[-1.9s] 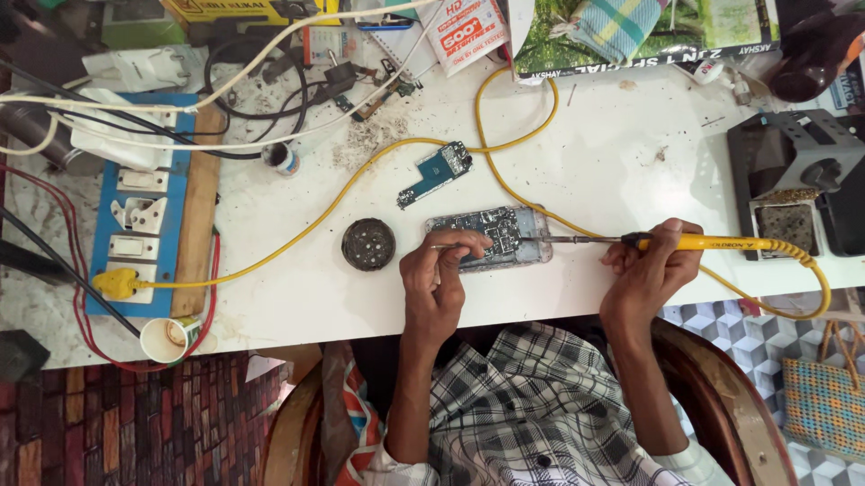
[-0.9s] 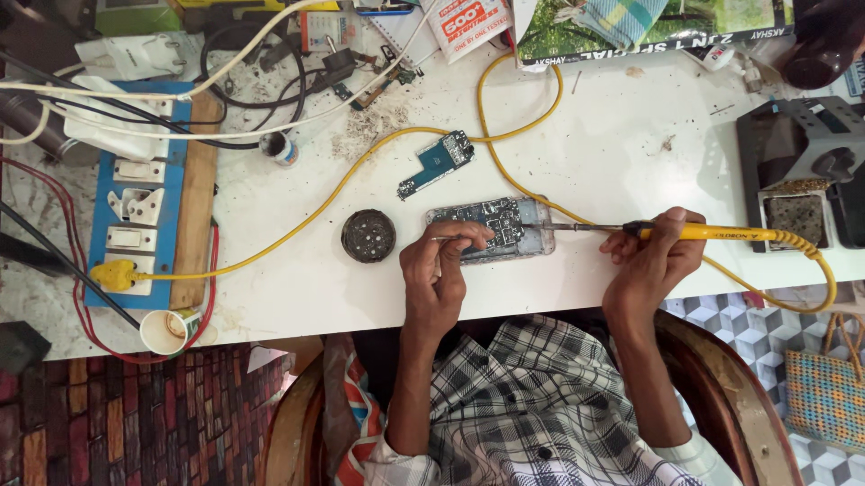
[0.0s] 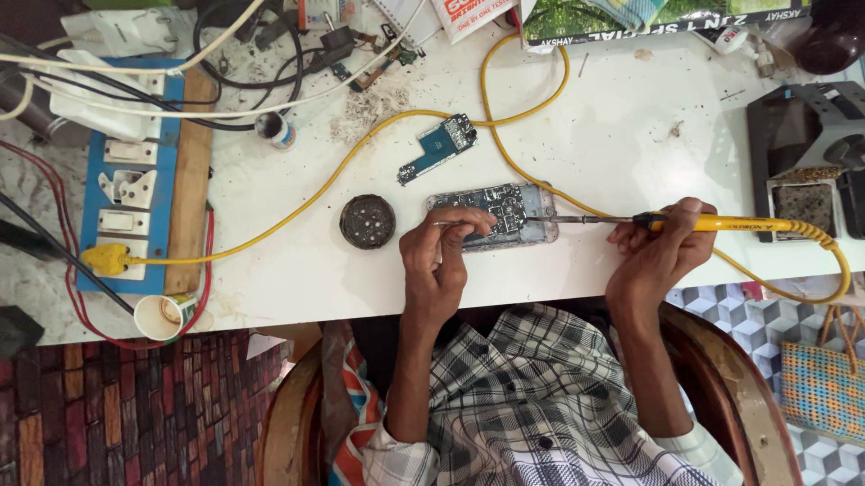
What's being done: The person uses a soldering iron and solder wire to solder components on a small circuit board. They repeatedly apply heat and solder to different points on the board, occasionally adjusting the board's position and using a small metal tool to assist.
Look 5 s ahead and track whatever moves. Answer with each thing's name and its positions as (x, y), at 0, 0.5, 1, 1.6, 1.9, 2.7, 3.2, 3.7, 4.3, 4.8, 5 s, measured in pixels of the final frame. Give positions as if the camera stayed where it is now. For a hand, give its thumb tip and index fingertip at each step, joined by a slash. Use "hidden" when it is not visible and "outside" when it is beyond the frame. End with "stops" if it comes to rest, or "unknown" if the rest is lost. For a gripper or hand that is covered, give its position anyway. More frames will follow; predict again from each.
yellow soldering iron: (695, 223) (694, 226) (689, 221) (692, 218) (691, 218) (695, 226) (700, 231) (718, 229) (709, 221) stops
thin metal tweezers: (459, 224) (458, 223) (458, 223) (460, 221) (459, 222) (455, 223) (453, 223) (454, 216) (447, 214) (451, 196) (447, 189)
left hand: (465, 221)/(478, 220) (462, 221)/(478, 219) (460, 222)/(477, 217) (464, 220)/(479, 216) (463, 219)/(478, 215) (459, 221)/(475, 223) (460, 220)/(475, 223) (455, 216)/(474, 213) (444, 209)/(462, 203) (444, 201)/(464, 197) (445, 181)/(466, 182)
right hand: (698, 201)/(669, 219) (693, 204)/(668, 219) (689, 198)/(666, 215) (690, 197)/(666, 214) (691, 196)/(666, 216) (691, 208)/(670, 218) (695, 211)/(672, 221) (722, 216)/(689, 216) (711, 196)/(680, 218) stops

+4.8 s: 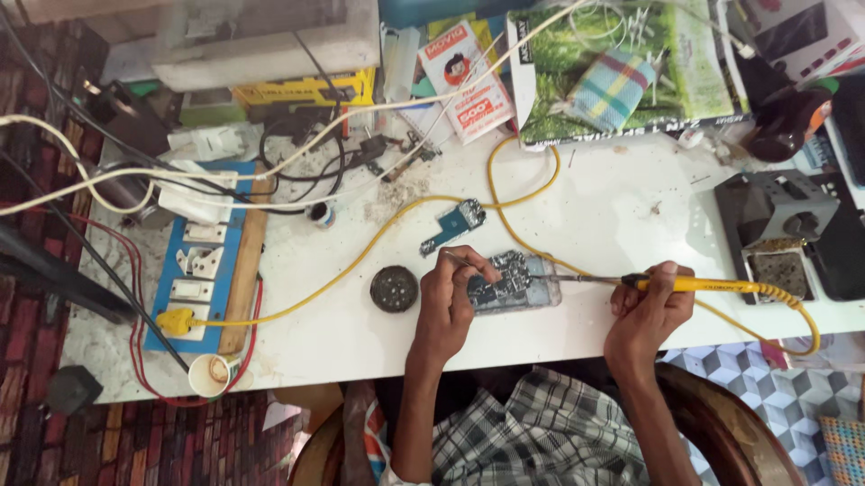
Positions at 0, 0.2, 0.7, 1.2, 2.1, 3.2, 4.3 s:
thin metal tweezers: (468, 266) (464, 260) (483, 252) (437, 293) (487, 276) (486, 268) (482, 267)
left hand: (462, 270)/(478, 266) (463, 254)/(479, 254) (483, 252)/(499, 256) (437, 291)/(450, 290) (503, 301)/(486, 253) (483, 284)/(472, 264) (484, 267)/(490, 267)

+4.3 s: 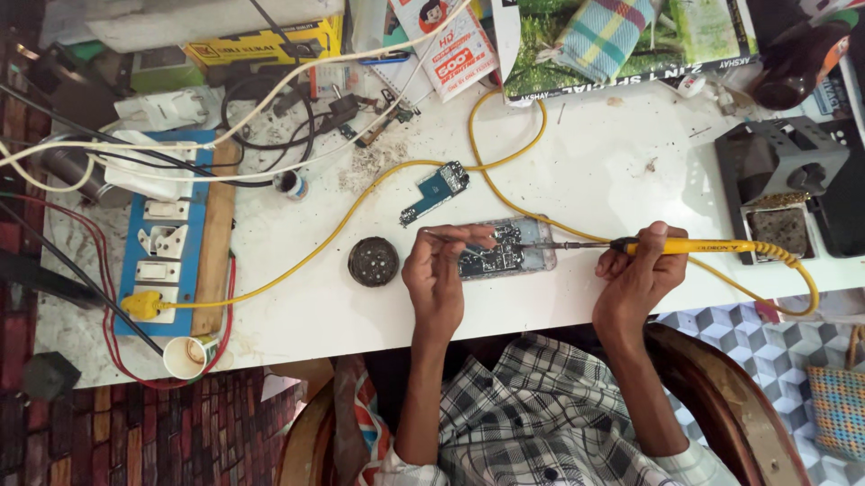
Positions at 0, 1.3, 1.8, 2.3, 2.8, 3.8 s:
yellow soldering iron: (670, 246) (656, 240) (653, 239) (655, 241) (657, 244) (662, 256)
thin metal tweezers: (457, 238) (449, 252) (452, 254) (449, 255) stops
left hand: (459, 238)/(466, 237) (449, 252)/(463, 242) (455, 250)/(468, 242) (456, 253)/(465, 245) (458, 260)/(469, 241) (458, 260)/(467, 246)
right hand: (665, 225)/(648, 245) (649, 219)/(635, 239) (646, 220)/(634, 237) (648, 221)/(635, 238) (652, 223)/(638, 242) (658, 237)/(645, 251)

